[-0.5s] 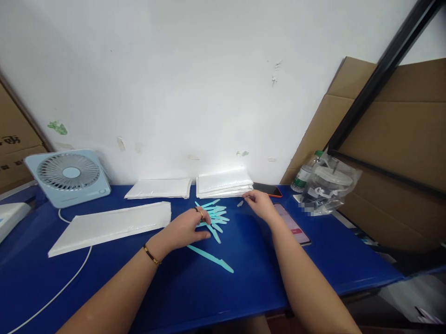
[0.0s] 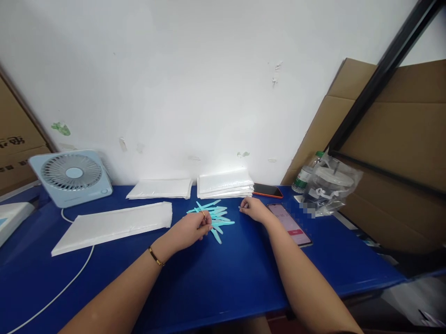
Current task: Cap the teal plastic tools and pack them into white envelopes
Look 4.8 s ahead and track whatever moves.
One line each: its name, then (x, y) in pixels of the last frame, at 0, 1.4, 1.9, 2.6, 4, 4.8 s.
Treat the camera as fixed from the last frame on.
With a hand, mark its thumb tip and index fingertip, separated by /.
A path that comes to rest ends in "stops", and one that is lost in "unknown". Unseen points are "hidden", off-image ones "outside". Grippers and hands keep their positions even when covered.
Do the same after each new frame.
white padded envelope: (114, 226) (114, 226) (114, 226) (114, 226) (114, 226) (159, 225)
bunch of teal plastic tools: (215, 218) (209, 219) (212, 226) (216, 219) (209, 227) (244, 202)
left hand: (213, 227)/(210, 231) (209, 234)/(206, 202) (206, 231)/(208, 225) (208, 227)/(210, 220) (203, 228)/(202, 229) (192, 216)/(191, 204)
right hand: (241, 210)/(242, 208) (215, 238)/(212, 201) (220, 231)/(216, 225) (226, 199)/(219, 191) (215, 228)/(214, 225) (243, 210)/(244, 212)

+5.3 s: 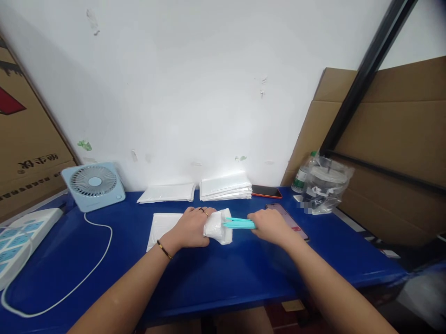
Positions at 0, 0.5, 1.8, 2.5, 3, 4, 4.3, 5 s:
white padded envelope: (185, 230) (192, 234) (196, 242) (208, 253) (205, 245) (173, 182) (171, 188) (171, 188)
white padded envelope: (225, 182) (225, 182) (225, 182) (225, 182) (225, 182) (225, 182) (219, 183) (208, 199)
left hand: (207, 238)/(217, 218) (220, 237)/(223, 220) (172, 234)/(169, 221) (193, 263)/(206, 258) (203, 278)/(204, 277) (153, 231)/(155, 226) (158, 231)/(161, 225) (200, 230)/(195, 194)
right hand: (255, 226)/(255, 226) (236, 225)/(222, 203) (238, 221)/(230, 213) (240, 280)/(239, 284) (230, 281)/(220, 273) (188, 180)/(191, 183) (215, 175)/(220, 171) (231, 184)/(235, 186)

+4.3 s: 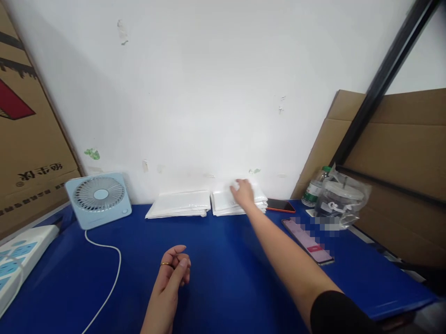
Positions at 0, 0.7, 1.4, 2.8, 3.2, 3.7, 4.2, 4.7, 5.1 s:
white padded envelope: (237, 197) (238, 218) (227, 234) hidden (146, 240) stops
bunch of teal plastic tools: hidden hidden hidden (229, 247) (234, 245) (242, 251) (238, 252) stops
left hand: (186, 257)/(183, 248) (226, 252)/(221, 211) (207, 239)/(216, 220) unknown
right hand: (231, 188)/(234, 184) (260, 201)/(263, 202) (261, 218)/(263, 215) (266, 220)/(264, 216) (272, 240)/(262, 225) (258, 238)/(251, 234) (245, 233)/(245, 232) (247, 238)/(247, 235) (248, 237)/(249, 235)

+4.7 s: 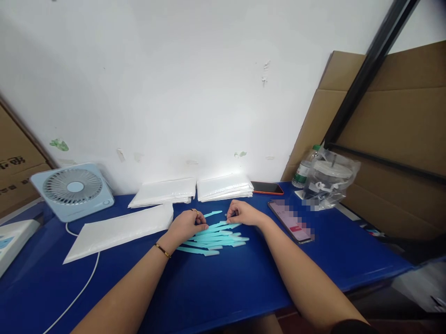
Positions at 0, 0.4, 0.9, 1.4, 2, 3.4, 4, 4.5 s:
left hand: (208, 225)/(203, 225) (204, 221)/(199, 225) (209, 227)/(206, 226) (201, 222)/(197, 221) (198, 223)/(195, 226) (203, 225)/(201, 227) (211, 233)/(206, 234) (204, 224)/(200, 230)
right hand: (228, 222)/(228, 219) (229, 221)/(231, 219) (238, 228)/(239, 223) (237, 219)/(239, 213) (238, 217)/(239, 214) (225, 225)/(228, 222) (237, 238)/(237, 235) (236, 221)/(237, 220)

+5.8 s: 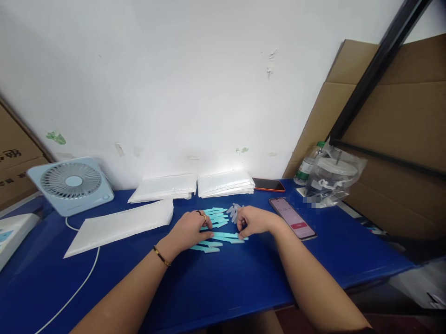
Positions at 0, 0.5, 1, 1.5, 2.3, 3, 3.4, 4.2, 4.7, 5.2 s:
teal plastic tool: hidden hidden hidden hidden hidden hidden hidden (204, 212) (209, 219) (207, 249)
clear plastic cap: hidden hidden hidden hidden hidden hidden (227, 203) (220, 211) (219, 217) (223, 243)
left hand: (213, 233)/(210, 229) (203, 222)/(199, 220) (206, 223)/(202, 225) (201, 222)/(200, 220) (201, 232)/(200, 224) (205, 234)/(202, 235) (203, 219)/(199, 220) (201, 216)/(198, 216) (208, 222)/(203, 221) (206, 233)/(208, 230)
right hand: (240, 237)/(241, 232) (238, 216)/(240, 214) (235, 229)/(238, 227) (234, 211)/(236, 211) (235, 208)/(236, 210) (223, 226)/(218, 222) (232, 202)/(230, 202) (224, 206)/(225, 208) (222, 213)/(222, 214) (243, 215)/(238, 215)

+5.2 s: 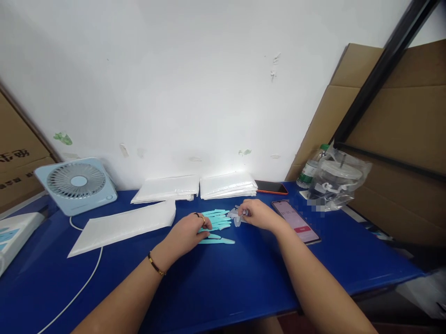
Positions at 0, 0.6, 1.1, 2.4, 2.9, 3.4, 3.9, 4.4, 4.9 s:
teal plastic tool: hidden (214, 228) (216, 227) (211, 242) stops
teal plastic tool: hidden hidden hidden hidden (212, 215) (213, 213) (213, 212) (214, 221) (215, 235)
left hand: (209, 235)/(211, 232) (204, 227)/(203, 231) (209, 229)/(208, 232) (204, 217)/(203, 222) (202, 214)/(201, 219) (202, 214)/(200, 219) (201, 214)/(201, 220) (206, 221)/(205, 227) (204, 228)/(203, 232)
right hand: (246, 217)/(241, 218) (242, 226)/(236, 224) (232, 231)/(228, 228) (245, 219)/(239, 219) (240, 224)/(236, 223) (235, 204)/(236, 203) (233, 203)/(235, 203) (236, 210)/(236, 209) (248, 222)/(244, 220)

